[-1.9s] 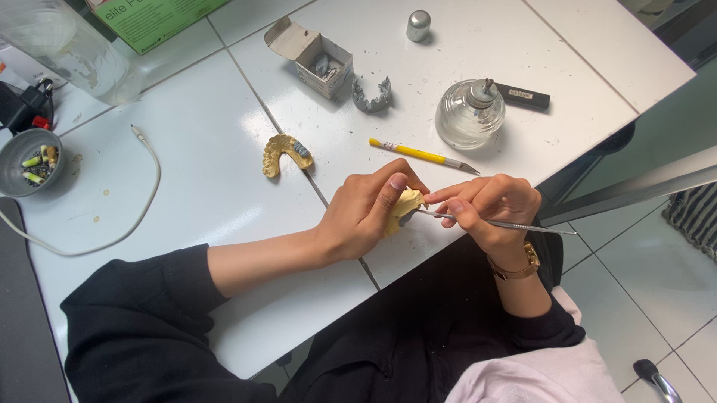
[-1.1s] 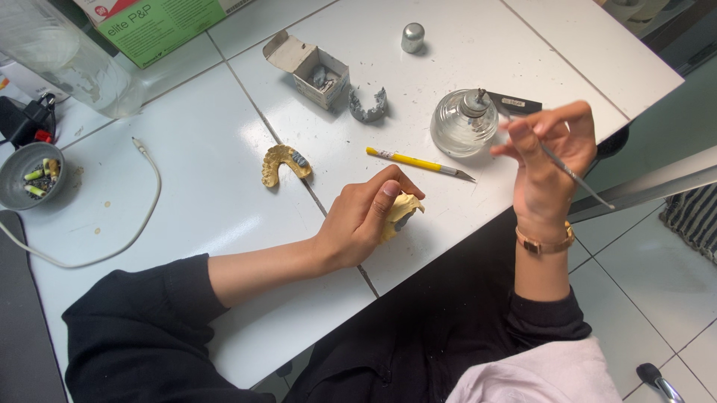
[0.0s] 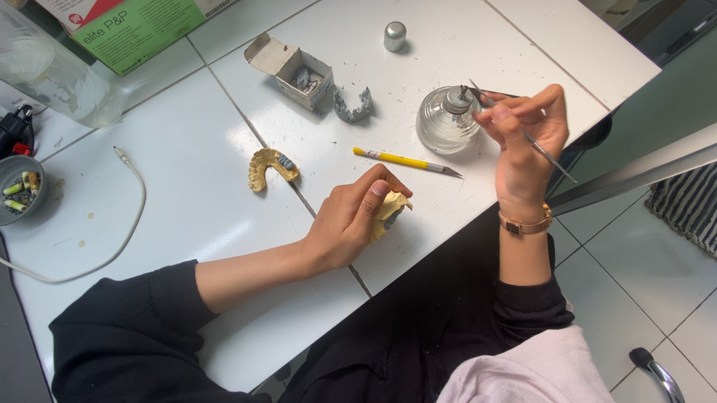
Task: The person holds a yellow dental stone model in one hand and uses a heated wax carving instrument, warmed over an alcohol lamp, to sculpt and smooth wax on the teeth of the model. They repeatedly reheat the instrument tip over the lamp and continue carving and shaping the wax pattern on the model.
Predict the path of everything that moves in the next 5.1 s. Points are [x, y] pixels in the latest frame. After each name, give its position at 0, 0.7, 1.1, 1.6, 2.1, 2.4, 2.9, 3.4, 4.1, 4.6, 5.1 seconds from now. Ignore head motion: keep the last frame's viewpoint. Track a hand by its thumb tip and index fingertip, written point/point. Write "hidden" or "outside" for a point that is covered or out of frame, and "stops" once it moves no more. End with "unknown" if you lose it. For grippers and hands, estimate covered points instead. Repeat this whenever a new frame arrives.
double-ended steel wax carver: [522, 132] [618, 151] [618, 153] [620, 155] [621, 155] [619, 150] [620, 153] [663, 146] [533, 142] [518, 144] [510, 136]
right hand: [498, 108]/[519, 114] [649, 88]/[646, 109] [653, 90]/[645, 114] [656, 93]/[648, 119] [659, 94]/[648, 118] [668, 92]/[644, 113] [668, 90]/[651, 111] [684, 100]/[682, 118] [512, 120]/[532, 119] [490, 125]/[506, 118] [485, 122]/[494, 113]

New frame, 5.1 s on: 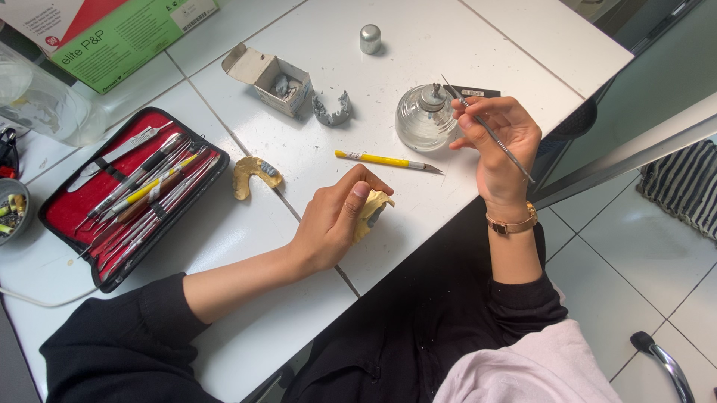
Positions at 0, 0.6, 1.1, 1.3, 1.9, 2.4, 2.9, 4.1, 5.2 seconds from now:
double-ended steel wax carver: [488, 130] [488, 124] [489, 122] [486, 122] [478, 116] [488, 101] [489, 102] [500, 110] [527, 174]
right hand: [464, 117]/[472, 108] [467, 112]/[482, 106] [466, 112]/[483, 108] [470, 112]/[481, 106] [473, 103]/[491, 113] [481, 92]/[498, 103] [489, 93]/[505, 106] [511, 91]/[515, 115] [551, 153]/[520, 171]

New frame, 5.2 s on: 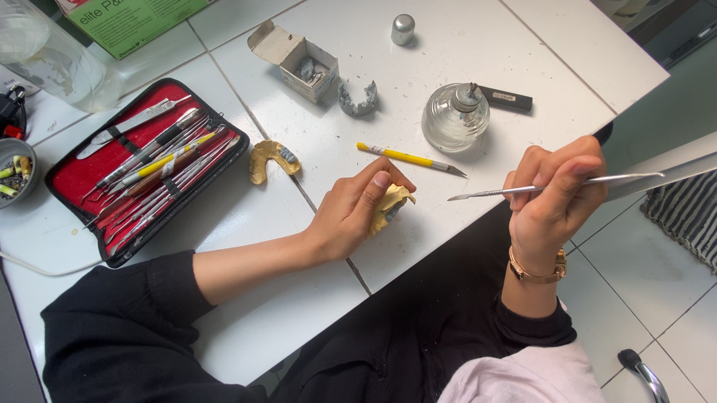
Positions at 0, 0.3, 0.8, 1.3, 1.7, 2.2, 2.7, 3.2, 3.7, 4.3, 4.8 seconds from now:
double-ended steel wax carver: [557, 186] [546, 227] [506, 228] [507, 215] [502, 243] [533, 202] [536, 157] [524, 113] [524, 112] [518, 187] [507, 229]
right hand: [588, 167]/[547, 183] [584, 222]/[537, 211] [545, 235]/[495, 210] [472, 221]/[455, 208] [461, 245]/[448, 222] [516, 210]/[497, 202] [529, 145]/[545, 148] [523, 109]/[532, 111] [527, 107]/[530, 115] [521, 190]/[510, 183] [490, 238]/[479, 209]

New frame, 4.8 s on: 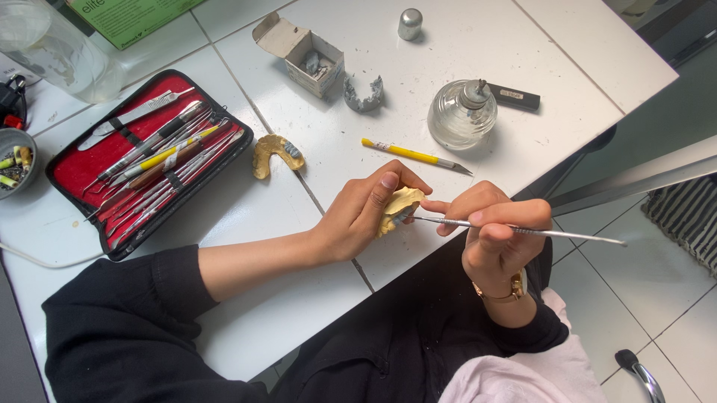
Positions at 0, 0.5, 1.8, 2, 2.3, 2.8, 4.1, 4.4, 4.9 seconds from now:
double-ended steel wax carver: [513, 228] [513, 234] [559, 120] [551, 115] [546, 113] [544, 112] [530, 149] [503, 200] [510, 233]
right hand: [496, 237]/[485, 208] [492, 237]/[486, 211] [559, 117]/[566, 116] [546, 109]/[550, 108] [543, 108]/[554, 112] [537, 108]/[551, 111] [521, 142]/[523, 135] [483, 196]/[493, 191] [476, 218]/[504, 210]

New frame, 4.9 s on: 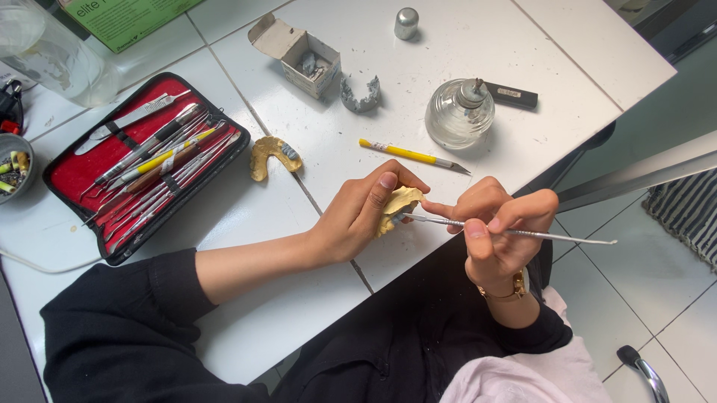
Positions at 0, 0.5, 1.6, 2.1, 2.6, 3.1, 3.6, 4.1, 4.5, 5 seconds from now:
double-ended steel wax carver: [509, 232] [505, 235] [500, 234] [497, 235] [499, 234] [498, 235] [499, 235] [542, 213] [532, 122] [516, 118]
right hand: [475, 217]/[502, 209] [471, 217]/[497, 213] [466, 218]/[493, 214] [466, 218]/[490, 214] [468, 217]/[494, 216] [470, 216]/[494, 214] [470, 218]/[496, 214] [511, 190]/[542, 191] [531, 126]/[544, 116] [521, 113]/[532, 120]

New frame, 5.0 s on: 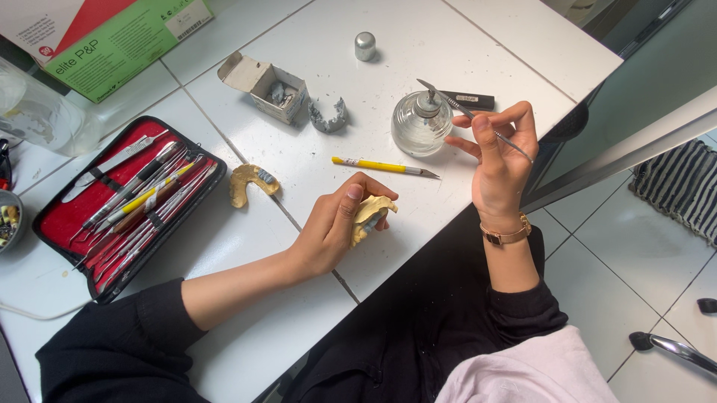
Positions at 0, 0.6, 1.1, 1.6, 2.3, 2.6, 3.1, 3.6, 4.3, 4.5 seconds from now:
yellow dental stone model with blue-grey wax: [371, 217] [365, 217] [352, 215] [357, 216] [357, 215] [357, 214] stops
left hand: [353, 187]/[392, 202] [349, 188]/[388, 200] [337, 184]/[373, 199] [342, 184]/[378, 201] [342, 183]/[378, 202] [341, 182]/[379, 200] stops
right hand: [481, 116]/[493, 121] [473, 112]/[470, 106] [452, 123]/[466, 121] [467, 120]/[474, 115] [468, 120]/[479, 117] [463, 122]/[479, 116] [464, 123]/[475, 117] [467, 118]/[482, 121] [469, 125]/[480, 118] [469, 126]/[481, 118]

